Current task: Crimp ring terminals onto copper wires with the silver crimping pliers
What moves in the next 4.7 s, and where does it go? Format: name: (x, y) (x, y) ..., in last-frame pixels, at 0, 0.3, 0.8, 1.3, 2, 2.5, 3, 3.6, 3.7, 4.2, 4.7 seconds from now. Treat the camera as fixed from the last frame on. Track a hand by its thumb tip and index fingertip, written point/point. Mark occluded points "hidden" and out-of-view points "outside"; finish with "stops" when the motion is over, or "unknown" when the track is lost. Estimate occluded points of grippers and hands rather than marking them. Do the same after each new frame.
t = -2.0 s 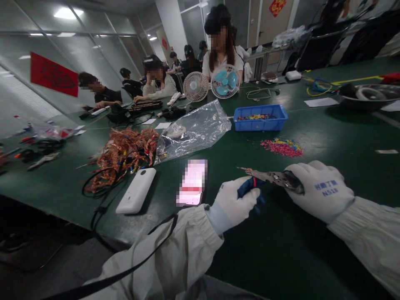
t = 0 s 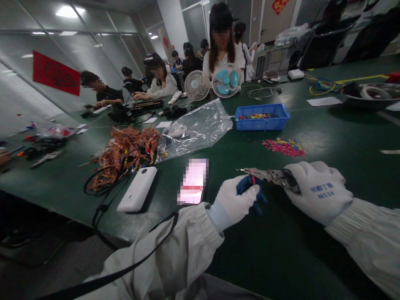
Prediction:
left hand: (259, 186)/(256, 195) (262, 186)/(261, 193) (258, 189)/(261, 189) (259, 187)/(257, 194) (262, 186)/(258, 190) (267, 185)/(258, 189) (270, 185)/(259, 186) (260, 187)/(260, 188) (258, 185)/(259, 189) (263, 180)/(259, 189) (267, 178)/(256, 190)
right hand: (285, 182)/(285, 175) (284, 180)/(286, 179) (287, 181)/(290, 183) (288, 182)/(284, 169) (286, 183)/(287, 177) (287, 183)/(281, 170) (285, 183)/(285, 178) (289, 183)/(289, 182) (291, 182)/(289, 181) (291, 180)/(285, 163) (289, 182)/(284, 166)

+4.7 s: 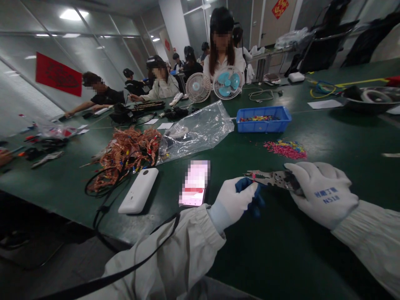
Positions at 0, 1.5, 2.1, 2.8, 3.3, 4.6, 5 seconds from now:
left hand: (270, 181)/(260, 192) (268, 182)/(260, 193) (269, 180)/(261, 190) (261, 183)/(260, 190) (265, 182)/(260, 191) (263, 186)/(261, 192) (263, 184)/(261, 191)
right hand: (292, 184)/(286, 168) (290, 182)/(291, 183) (291, 187)/(285, 173) (288, 186)/(288, 181) (287, 184)/(291, 184) (295, 186)/(287, 173) (293, 186)/(286, 170)

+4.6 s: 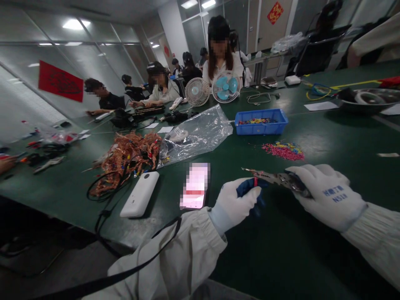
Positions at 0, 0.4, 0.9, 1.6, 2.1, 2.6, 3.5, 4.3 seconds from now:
left hand: (262, 187)/(261, 194) (262, 186)/(261, 193) (264, 186)/(260, 191) (263, 186)/(259, 193) (266, 185)/(259, 195) (271, 185)/(260, 192) (260, 187)/(260, 196) (265, 193)/(265, 200)
right hand: (294, 187)/(287, 174) (292, 187)/(285, 171) (292, 186)/(285, 168) (286, 187)/(285, 181) (286, 185)/(288, 184) (291, 188)/(284, 175) (287, 189)/(287, 183) (290, 189)/(293, 189)

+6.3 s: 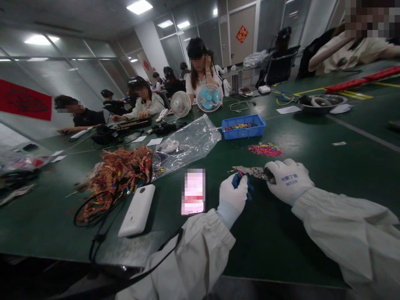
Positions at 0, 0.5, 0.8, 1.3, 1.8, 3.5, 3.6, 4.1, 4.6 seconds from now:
silver crimping pliers: (258, 172) (257, 172) (255, 171) (257, 169) (264, 171) (281, 178) (257, 165) (246, 171) (249, 143)
copper wire with red sleeve: (241, 173) (243, 174) (241, 173) (241, 171) (235, 160) (237, 164) (234, 164) (214, 165) (218, 165)
left hand: (246, 175)/(248, 185) (247, 177)/(249, 186) (246, 176)/(248, 185) (247, 174)/(248, 179) (240, 170)/(243, 171) (240, 174)/(241, 172) (237, 173)/(238, 171) (222, 171)/(225, 170) (225, 170)/(228, 179)
right hand: (269, 178)/(267, 173) (269, 177)/(266, 173) (266, 177)/(263, 173) (270, 174)/(261, 160) (282, 175)/(273, 165) (267, 180)/(262, 175) (252, 171)/(245, 171) (245, 179)/(238, 189) (236, 149)/(228, 151)

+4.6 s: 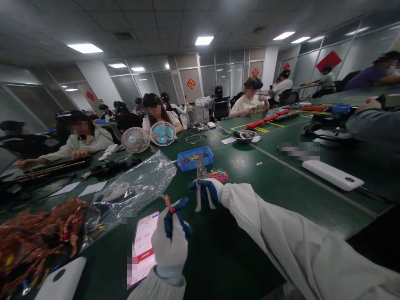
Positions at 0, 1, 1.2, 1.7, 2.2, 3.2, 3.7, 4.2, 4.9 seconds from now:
silver crimping pliers: (202, 174) (218, 189) (227, 173) (222, 195) (223, 194) (215, 197) hidden hidden (235, 175)
copper wire with red sleeve: (169, 206) (188, 203) (193, 204) (199, 210) (194, 229) (180, 256) (177, 251) (175, 253) (208, 196)
left hand: (176, 211)/(182, 217) (193, 209)/(196, 207) (198, 209)/(199, 210) (202, 212)/(204, 217) (196, 238)/(200, 242) (179, 275)/(181, 269) (177, 273)/(178, 266) (177, 273)/(176, 267) (212, 196)/(212, 199)
right hand: (191, 182)/(186, 185) (216, 198)/(208, 201) (219, 184)/(210, 188) (222, 207)/(217, 221) (223, 205)/(218, 215) (211, 212)/(206, 215) unknown

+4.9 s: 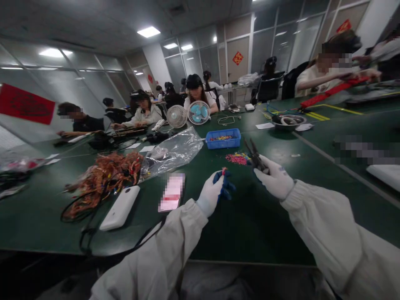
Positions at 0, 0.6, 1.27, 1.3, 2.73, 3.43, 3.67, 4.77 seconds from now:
silver crimping pliers: (256, 158) (241, 177) (240, 178) (240, 178) (235, 176) (245, 168) (241, 174) (253, 173)
copper wire with red sleeve: (224, 172) (222, 175) (222, 177) (222, 178) (220, 178) (217, 174) stops
left hand: (227, 172)/(228, 176) (230, 176)/(228, 182) (230, 176)/(228, 183) (230, 176)/(228, 183) (227, 174)/(226, 182) (221, 174)/(226, 180) (214, 172)/(223, 178) (217, 173)/(223, 181)
right hand: (252, 171)/(246, 160) (252, 184)/(244, 166) (249, 183)/(247, 177) (249, 183)/(247, 176) (247, 185)/(249, 168) (251, 177)/(251, 164) (252, 179)/(248, 165) (265, 177)/(265, 165)

